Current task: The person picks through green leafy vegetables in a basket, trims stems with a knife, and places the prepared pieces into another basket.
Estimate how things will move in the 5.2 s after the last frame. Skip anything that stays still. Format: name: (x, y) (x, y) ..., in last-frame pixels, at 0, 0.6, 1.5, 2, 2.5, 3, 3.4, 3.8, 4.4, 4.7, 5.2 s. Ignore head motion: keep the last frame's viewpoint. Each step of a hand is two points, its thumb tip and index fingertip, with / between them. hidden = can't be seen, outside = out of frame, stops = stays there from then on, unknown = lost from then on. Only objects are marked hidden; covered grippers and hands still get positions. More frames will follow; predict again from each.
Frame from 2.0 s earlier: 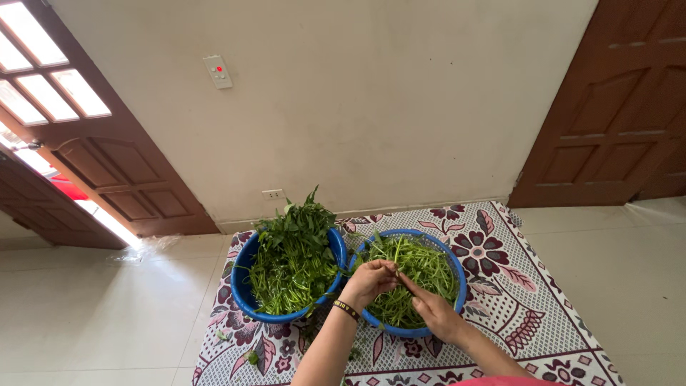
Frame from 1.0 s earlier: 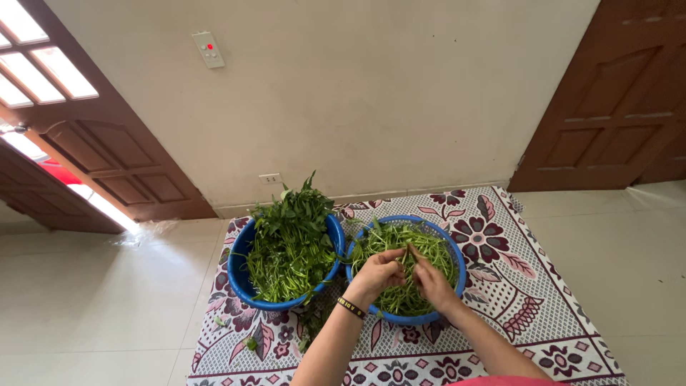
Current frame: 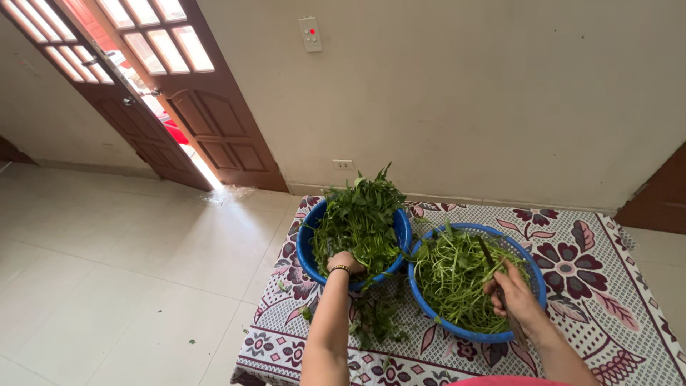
dark-bladed kitchen knife: (494, 273) (498, 272) (495, 272) (494, 271) (498, 271) (498, 273) (500, 278) (480, 287) (470, 285) (480, 282) (486, 278)
green vegetable stem: hidden hidden hidden (336, 201) (337, 221) (344, 230) (338, 226) (450, 235) (470, 246) (450, 241) hidden
left hand: (366, 268)/(347, 260) (348, 229)/(349, 232) (342, 255)/(335, 253) (346, 224)/(345, 225) (350, 231)/(347, 233) (360, 248)/(354, 246) (343, 242)/(337, 242) (446, 248)/(451, 246) (465, 259)/(470, 259) (436, 247)/(433, 247) (368, 246)/(358, 229)
right hand: (497, 273)/(504, 258) (500, 272)/(506, 255) (499, 274)/(502, 256) (498, 273)/(500, 256) (501, 271)/(502, 257) (503, 273)/(502, 260) (503, 279)/(506, 259) (483, 303)/(474, 271) (481, 305)/(476, 270) (486, 298)/(482, 268) (490, 294)/(486, 266)

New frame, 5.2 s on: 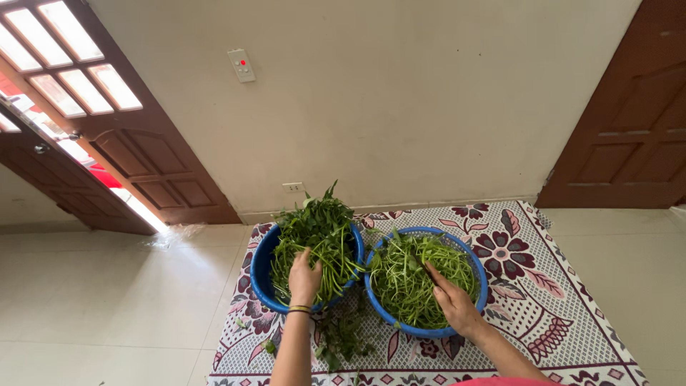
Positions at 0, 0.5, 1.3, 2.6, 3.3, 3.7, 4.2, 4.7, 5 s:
dark-bladed kitchen knife: (430, 274) (413, 284) (431, 272) (417, 280) (423, 272) (410, 280) (422, 272) (418, 280) (416, 286)
green vegetable stem: (311, 255) (400, 266) (421, 275) (410, 264) (406, 260) (404, 258) (412, 267) hidden hidden
left hand: (321, 263)/(308, 248) (408, 279)/(413, 278) (416, 297)/(420, 275) (408, 279)/(411, 272) (405, 276)/(407, 272) (402, 271)/(405, 269) (411, 281)/(417, 257) (325, 253)/(316, 259) (311, 245)/(310, 249)
right hand: (435, 288)/(429, 263) (426, 303)/(418, 276) (430, 275)/(422, 271) (421, 290)/(415, 265) (427, 271)/(417, 261) (416, 296)/(412, 265) (429, 272)/(413, 273) (428, 270)/(430, 249) (426, 272)/(424, 252)

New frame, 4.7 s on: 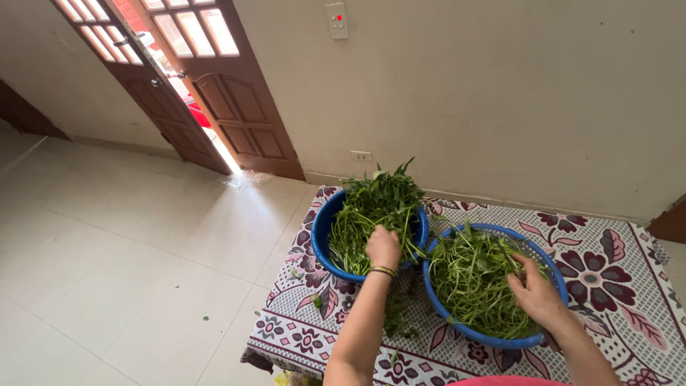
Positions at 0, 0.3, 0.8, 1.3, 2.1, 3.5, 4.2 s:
dark-bladed kitchen knife: (497, 284) (494, 290) (489, 302) (492, 301) (502, 278) (488, 280) (516, 277)
green vegetable stem: (377, 224) (373, 219) (456, 235) (494, 254) (494, 275) (483, 264) (475, 265)
left hand: (394, 232)/(383, 235) (382, 220)/(380, 223) (457, 252)/(463, 249) (488, 266)/(496, 262) (487, 294)/(489, 270) (477, 278)/(482, 269) (475, 280)/(482, 266)
right hand: (508, 277)/(514, 255) (506, 278)/(508, 256) (497, 321)/(496, 294) (505, 325)/(504, 287) (503, 287)/(502, 260) (491, 289)/(489, 265) (518, 274)/(510, 266)

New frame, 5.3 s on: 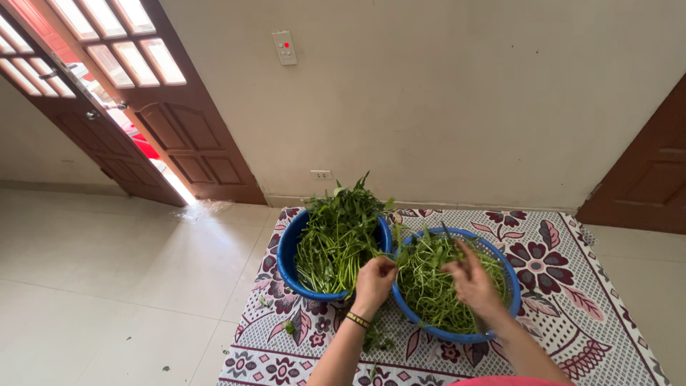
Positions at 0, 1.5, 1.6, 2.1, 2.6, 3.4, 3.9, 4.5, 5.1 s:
dark-bladed kitchen knife: (458, 255) (442, 254) (450, 244) (471, 238) (474, 245) (456, 273) (443, 277) (450, 268) (450, 286)
green vegetable stem: (398, 247) (424, 251) (431, 253) hidden hidden (443, 248) (443, 249) (446, 271) (437, 270)
left hand: (394, 269)/(392, 265) (418, 261)/(413, 260) (423, 268)/(421, 265) (407, 306)/(402, 308) (387, 325)/(388, 291) (440, 261)/(444, 261) (436, 267)/(442, 265) (440, 291)/(444, 266) (430, 273)/(432, 271)
right hand: (454, 268)/(460, 243) (434, 274)/(447, 236) (439, 266)/(456, 233) (459, 254)/(479, 228) (461, 259)/(481, 230) (463, 287)/(464, 260) (455, 296)/(451, 266) (456, 276)/(451, 259) (453, 296)/(450, 274)

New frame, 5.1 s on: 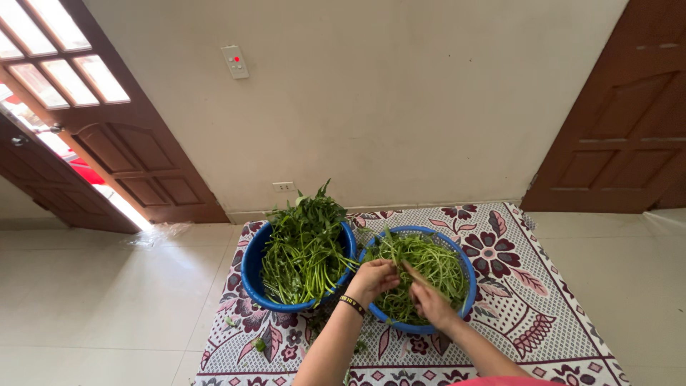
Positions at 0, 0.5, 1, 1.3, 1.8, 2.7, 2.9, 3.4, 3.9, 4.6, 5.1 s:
dark-bladed kitchen knife: (412, 276) (405, 273) (412, 267) (424, 258) (418, 261) (417, 267) (424, 271) (406, 290) stops
green vegetable stem: hidden hidden hidden hidden (310, 250) (395, 264) (400, 271) (395, 255) (392, 248) (396, 263) (399, 268)
left hand: (392, 265)/(394, 264) (395, 272)/(396, 264) (402, 284)/(411, 253) (403, 288)/(403, 258) (314, 261)/(312, 260) (397, 283)/(400, 275) (402, 292)/(401, 293) (394, 263)/(397, 265) (397, 260)/(397, 261) (403, 286)/(408, 279) (402, 293)/(405, 287)
right hand: (414, 285)/(410, 264) (407, 280)/(401, 257) (414, 259)/(405, 261) (425, 255)/(418, 253) (417, 257)/(412, 257) (422, 267)/(408, 275) (430, 273)/(411, 269) (412, 307)/(406, 277) (417, 308)/(411, 279) (419, 306)/(412, 271) (414, 302)/(409, 270)

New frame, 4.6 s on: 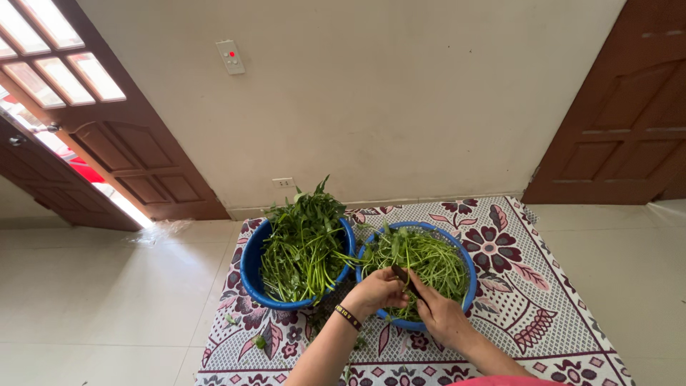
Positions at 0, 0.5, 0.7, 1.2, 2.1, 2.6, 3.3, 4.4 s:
dark-bladed kitchen knife: (408, 283) (407, 286) (412, 279) (409, 267) (428, 268) (414, 275) (402, 278) (418, 265)
green vegetable stem: (396, 261) (397, 266) (405, 273) (415, 284) hidden hidden hidden hidden
green vegetable stem: hidden hidden hidden hidden (357, 252) (388, 255) (392, 256) (414, 277)
left hand: (403, 284)/(407, 277) (401, 291)/(404, 285) (399, 301)/(407, 272) (406, 317)/(414, 266) (349, 266)/(352, 265) (391, 267)/(392, 265) (390, 256)/(395, 257) (408, 291)/(411, 265)
right hand: (418, 304)/(411, 269) (413, 300)/(408, 268) (418, 293)/(411, 266) (416, 263)/(411, 275) (432, 263)/(415, 264) (422, 274)/(404, 262) (417, 298)/(407, 265) (421, 266)/(408, 264)

